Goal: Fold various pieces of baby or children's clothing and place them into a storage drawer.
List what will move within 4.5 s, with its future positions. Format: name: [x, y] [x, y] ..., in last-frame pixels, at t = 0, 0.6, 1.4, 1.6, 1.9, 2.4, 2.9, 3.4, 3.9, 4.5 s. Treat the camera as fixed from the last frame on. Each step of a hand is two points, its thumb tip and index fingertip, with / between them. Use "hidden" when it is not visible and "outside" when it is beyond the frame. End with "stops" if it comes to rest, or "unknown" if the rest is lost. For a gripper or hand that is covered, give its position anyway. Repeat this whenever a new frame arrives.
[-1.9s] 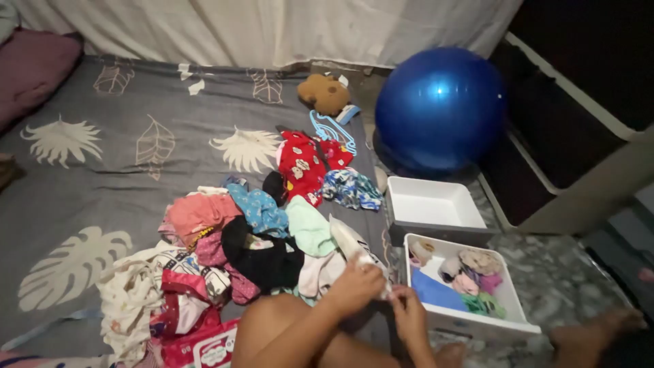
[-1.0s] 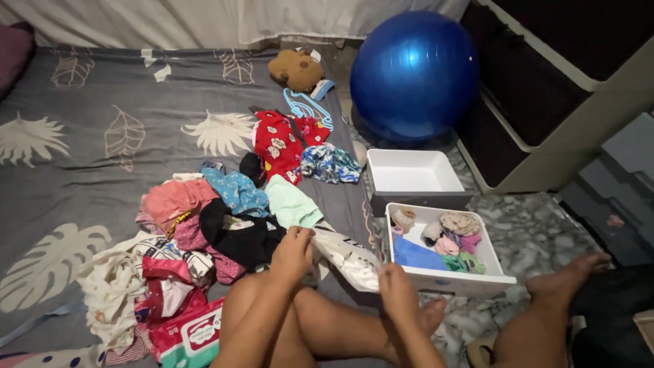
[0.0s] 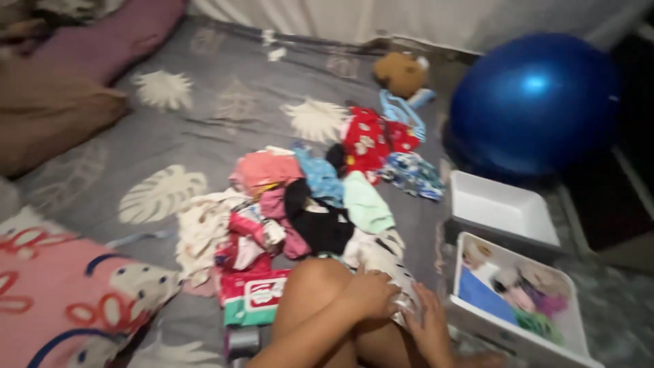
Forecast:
clear zip bag marked WZZ: [388, 274] [425, 248] [414, 236] stops
small pale pink cloth: [363, 252] [363, 252] [382, 248] [391, 242] [385, 245] [367, 231] [399, 236] [403, 251] [405, 248] [366, 230]
small white cloth: hidden hidden hidden hidden [397, 279] [442, 271] [405, 270] [411, 272] [424, 282] hidden
black garment with bow: [317, 222] [317, 222] [306, 208] [315, 216] stops
left hand: [392, 308]/[394, 292] [306, 251]/[288, 259] [304, 220]/[289, 201] [372, 244]/[367, 261] [376, 226]/[395, 227] [373, 231]/[368, 239] [399, 234]/[413, 235] [394, 227]/[412, 230] [406, 245]/[411, 231] [368, 231]/[369, 221]
right hand: [403, 306]/[415, 285] [462, 236]/[461, 226] [392, 254]/[394, 252] [408, 255]/[413, 246] [406, 280]/[417, 265] [443, 279]/[445, 266] [412, 282]/[403, 261] [421, 278]/[437, 256] [435, 278]/[446, 275] [408, 264]/[423, 246]

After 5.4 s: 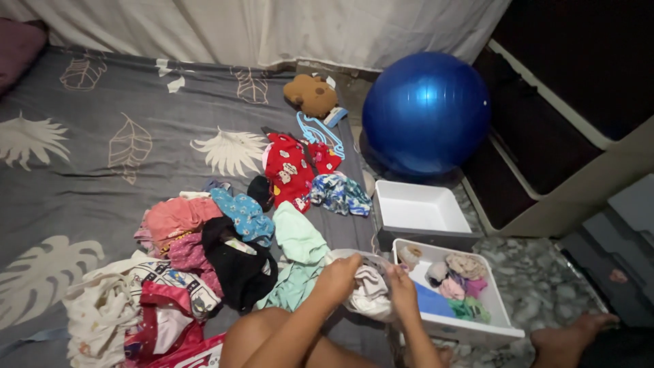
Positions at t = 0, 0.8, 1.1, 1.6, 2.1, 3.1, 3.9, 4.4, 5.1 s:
clear zip bag marked WZZ: [366, 284] [367, 274] [362, 280] [365, 280] [357, 293] [342, 284] stops
small pale pink cloth: [366, 280] [352, 264] [348, 269] [348, 271] hidden hidden hidden hidden hidden
black garment with bow: [239, 263] [239, 263] [239, 263] [239, 263] [239, 263] [160, 257] [238, 290] [240, 299] [243, 298]
blue floral garment: [243, 214] [243, 214] [243, 214] [243, 214] [243, 214] [243, 214] [232, 236] [244, 257] [236, 242]
coral pink garment: [180, 220] [180, 220] [180, 220] [180, 220] [180, 220] [180, 220] [166, 241] [171, 251] [171, 264]
left hand: [356, 282]/[355, 266] [341, 276]/[343, 253] [337, 270]/[341, 265] [339, 268]/[340, 252] [330, 277]/[331, 263] [175, 276]/[165, 254] [215, 261]/[217, 244] [235, 265]/[222, 263] [193, 245]/[188, 246]
right hand: [391, 269]/[385, 270] [351, 282]/[348, 265] [355, 276]/[356, 253] [355, 283]/[354, 266] [348, 278]/[343, 265] [293, 315]/[291, 306] [292, 282]/[285, 281] [282, 297]/[275, 293] [289, 300]/[286, 294]

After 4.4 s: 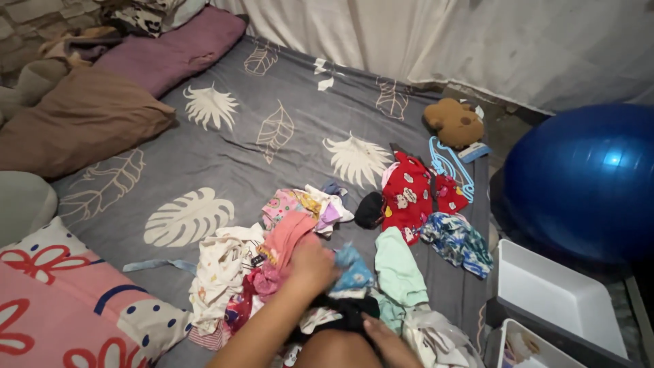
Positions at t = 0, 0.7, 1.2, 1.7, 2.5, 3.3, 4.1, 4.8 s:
coral pink garment: [291, 237] [286, 250] stops
white and purple printed garment: [329, 208] [314, 215] [449, 278] [465, 288] stops
gray-blue socks: [334, 191] [334, 191] [334, 191] [348, 192] [410, 274] [521, 341] [516, 350] outside
black socks with red trim: [370, 210] [370, 210] [370, 210] [376, 209] [430, 282] outside outside outside
left hand: [338, 273]/[326, 264] [307, 237]/[303, 235] [402, 233]/[398, 226] [369, 206]/[351, 195] [419, 289]/[413, 281] [482, 323]/[488, 318] [485, 332]/[484, 321] [478, 311]/[481, 311]

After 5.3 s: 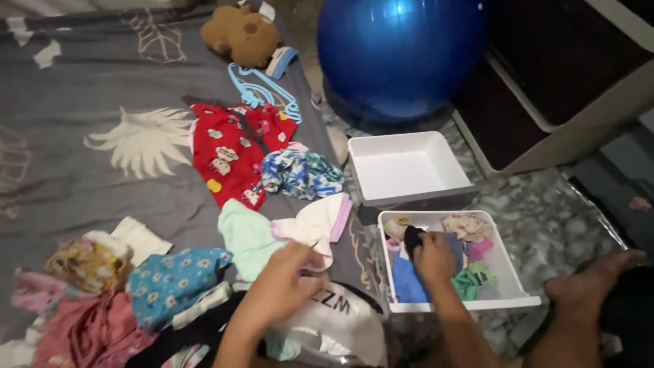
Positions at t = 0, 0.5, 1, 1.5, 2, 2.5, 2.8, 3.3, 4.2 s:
clear zip bag marked WZZ: [337, 322] [332, 321] [343, 318] [338, 322] [328, 322] [322, 326] [316, 324] [326, 303] [319, 288]
small pink sock: [393, 245] [393, 245] [393, 245] [400, 242] [340, 287] [338, 285] hidden hidden hidden
left hand: [319, 284]/[318, 263] [321, 337]/[329, 284] [317, 275]/[311, 275] [333, 280]/[327, 279] [330, 277]/[326, 275] [324, 281]/[324, 280] [299, 270]/[295, 271] [300, 303]/[307, 280] [297, 252]/[295, 253]
right hand: [417, 250]/[417, 238] [343, 335]/[346, 299] [400, 256]/[394, 254] [399, 252]/[405, 248] [343, 305]/[340, 295] [349, 294]/[349, 288] [319, 348]/[312, 315] [324, 333]/[324, 303] [325, 259]/[330, 253]

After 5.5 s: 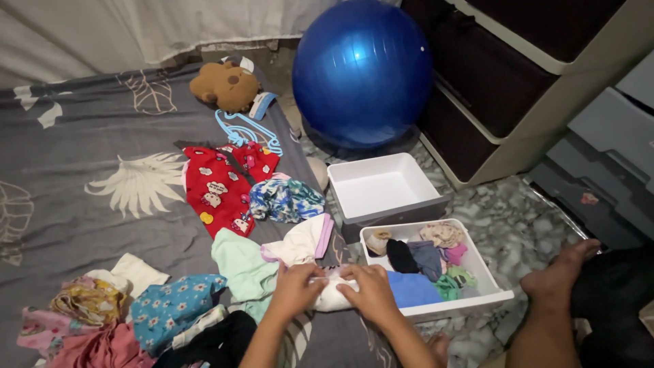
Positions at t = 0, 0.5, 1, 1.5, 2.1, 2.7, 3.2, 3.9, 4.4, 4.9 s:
clear zip bag marked WZZ: [333, 289] [329, 291] [332, 288] [342, 275] [406, 230] [391, 241] [389, 246] [397, 243] stops
black socks with red trim: [401, 256] [401, 256] [401, 256] [405, 260] [410, 265] stops
beige rolled socks: [377, 241] [377, 241] [377, 241] [374, 244] [425, 250] [420, 249] [410, 243] [379, 260] [384, 265] [382, 258]
left hand: [327, 282]/[322, 278] [322, 281]/[320, 279] [318, 280]/[315, 276] [330, 295]/[321, 269] [393, 245]/[389, 230] [369, 257]/[368, 239] [369, 246]/[368, 240] [341, 284]/[341, 276] [297, 258]/[296, 251] [309, 268]/[301, 250]
right hand: [339, 285]/[343, 273] [331, 292]/[334, 282] [342, 272]/[343, 267] [380, 250]/[381, 235] [423, 255]/[432, 247] [419, 257]/[423, 250] [405, 249]/[407, 241] [392, 264]/[385, 256] [385, 267]/[385, 264] [389, 263]/[389, 257]

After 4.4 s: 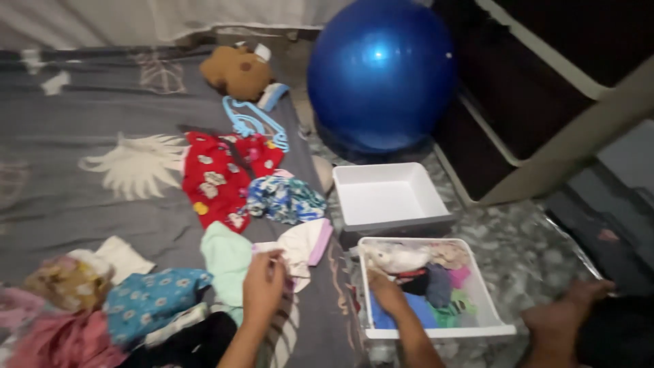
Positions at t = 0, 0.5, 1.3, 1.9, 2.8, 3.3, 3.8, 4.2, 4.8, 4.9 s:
white and purple printed garment: [298, 248] [292, 250] [305, 310] [304, 309] [328, 249] [315, 315] [317, 285] [309, 289] [319, 285] [324, 290]
left hand: [282, 264]/[282, 256] [295, 275]/[288, 254] [279, 252]/[269, 248] [270, 321]/[274, 304] [267, 243]/[274, 231] [273, 346]/[278, 341] [309, 273]/[290, 248] [287, 274]/[276, 263] [323, 291]/[329, 293] [320, 289]/[331, 296]
right hand: [377, 278]/[378, 276] [382, 275]/[382, 268] [342, 296]/[351, 277] [325, 365]/[317, 325] [387, 260]/[382, 246] [352, 366]/[349, 356] [341, 295]/[348, 274] [339, 289]/[355, 265] [337, 293]/[333, 292] [338, 294]/[339, 287]

